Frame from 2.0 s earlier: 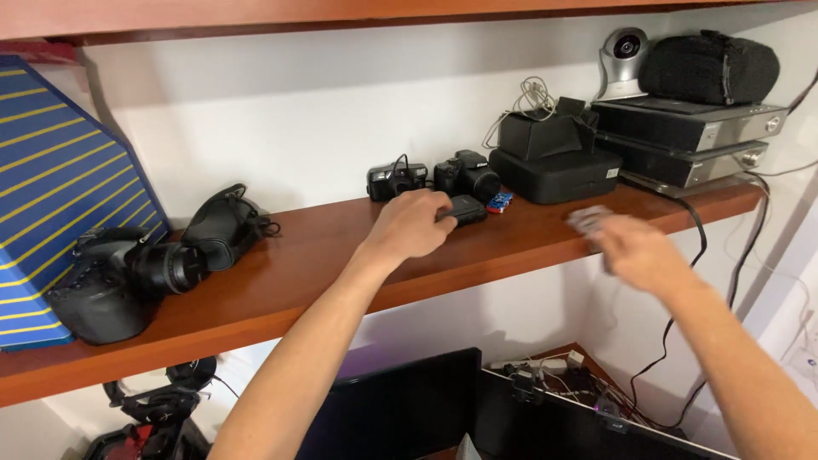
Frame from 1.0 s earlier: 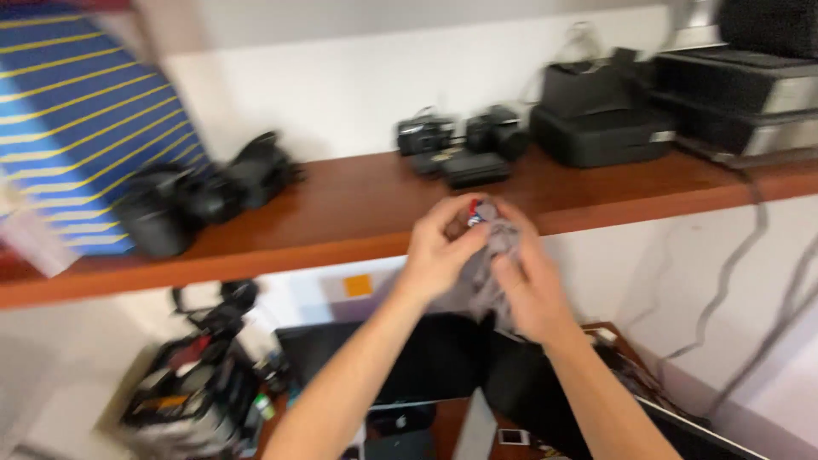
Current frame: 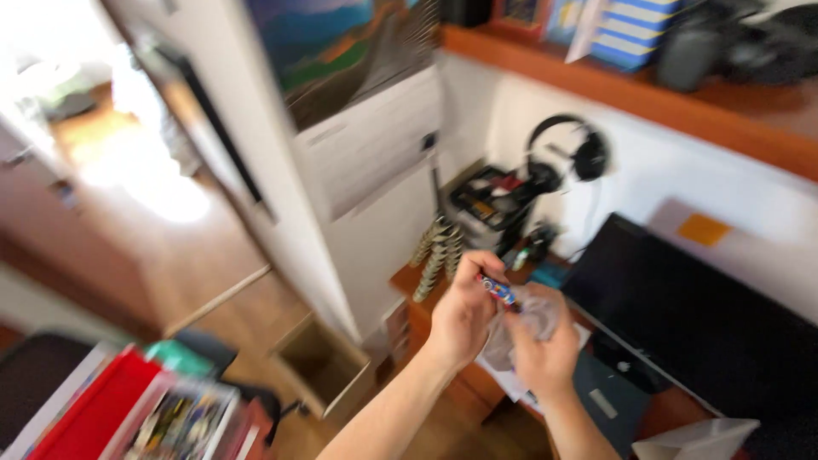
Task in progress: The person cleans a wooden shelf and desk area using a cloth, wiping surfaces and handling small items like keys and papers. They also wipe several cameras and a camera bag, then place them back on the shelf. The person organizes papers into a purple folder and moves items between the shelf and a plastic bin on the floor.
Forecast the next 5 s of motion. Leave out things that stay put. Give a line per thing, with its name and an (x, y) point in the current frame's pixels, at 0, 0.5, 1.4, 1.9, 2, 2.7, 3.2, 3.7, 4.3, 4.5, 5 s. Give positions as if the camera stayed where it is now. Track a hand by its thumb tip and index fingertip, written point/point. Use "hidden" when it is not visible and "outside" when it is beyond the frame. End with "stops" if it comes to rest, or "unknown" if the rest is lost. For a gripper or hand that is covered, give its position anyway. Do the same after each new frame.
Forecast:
gray cleaning cloth: (524, 325) (376, 423) (108, 430) (97, 430) (89, 452) outside (288, 459) outside outside outside outside
red and blue toy car: (500, 291) (332, 403) (74, 430) (63, 452) outside outside hidden hidden hidden hidden hidden
left hand: (482, 290)/(492, 269) (328, 419)/(339, 385) (80, 443)/(76, 429) outside/(63, 457) outside outside outside/(278, 431) outside outside outside outside
right hand: (509, 316)/(524, 294) (352, 406)/(358, 389) (99, 435)/(97, 419) (90, 440)/(80, 433) (91, 456)/(78, 437) outside outside/(306, 441) outside outside unknown

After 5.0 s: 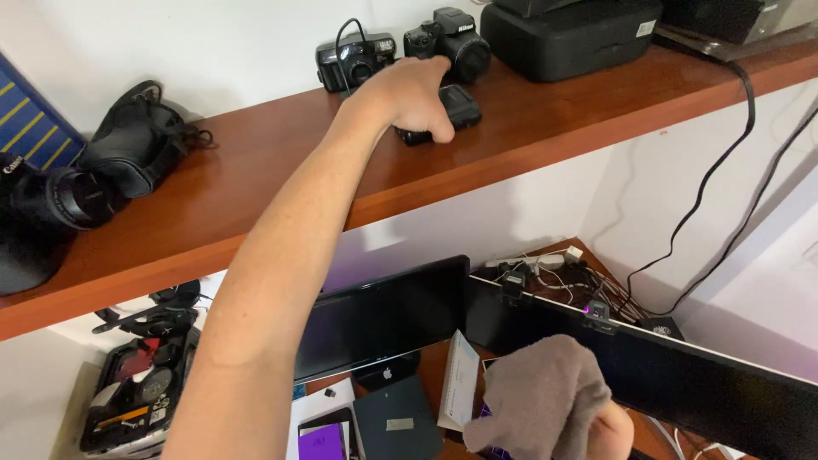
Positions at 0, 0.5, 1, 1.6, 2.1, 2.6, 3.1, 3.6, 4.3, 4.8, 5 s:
gray cleaning cloth: (539, 399) (517, 308) (398, 346) (374, 387) (359, 411) (346, 434) (332, 369) (238, 304) (451, 376) (516, 372) (507, 371)
small black camcorder: (441, 114) (465, 282) (357, 354) (362, 357) (332, 376) (317, 388) (285, 342) (183, 240) (174, 198) stops
flat black device with cable and coins on top: (375, 100) (375, 100) (375, 100) (375, 100) (375, 100) (375, 100) (375, 100) (375, 100) (375, 100) (390, 97) (384, 86)
left hand: (438, 137)/(441, 75) (489, 309)/(449, 250) (341, 361)/(362, 316) (354, 372)/(361, 338) (339, 379)/(334, 343) (317, 385)/(306, 340) (307, 421)/(315, 316) (198, 325)/(228, 189) (232, 196)/(256, 133) (389, 122)/(355, 78) (372, 112)/(347, 93)
right hand: outside/(567, 426) (492, 325)/(523, 270) (379, 404)/(374, 354) (371, 376)/(375, 337) (350, 425)/(358, 374) (341, 377)/(344, 360) (333, 313)/(327, 329) (218, 239)/(243, 208) (440, 378)/(431, 369) (500, 378)/(495, 367) (494, 371)/(488, 369)

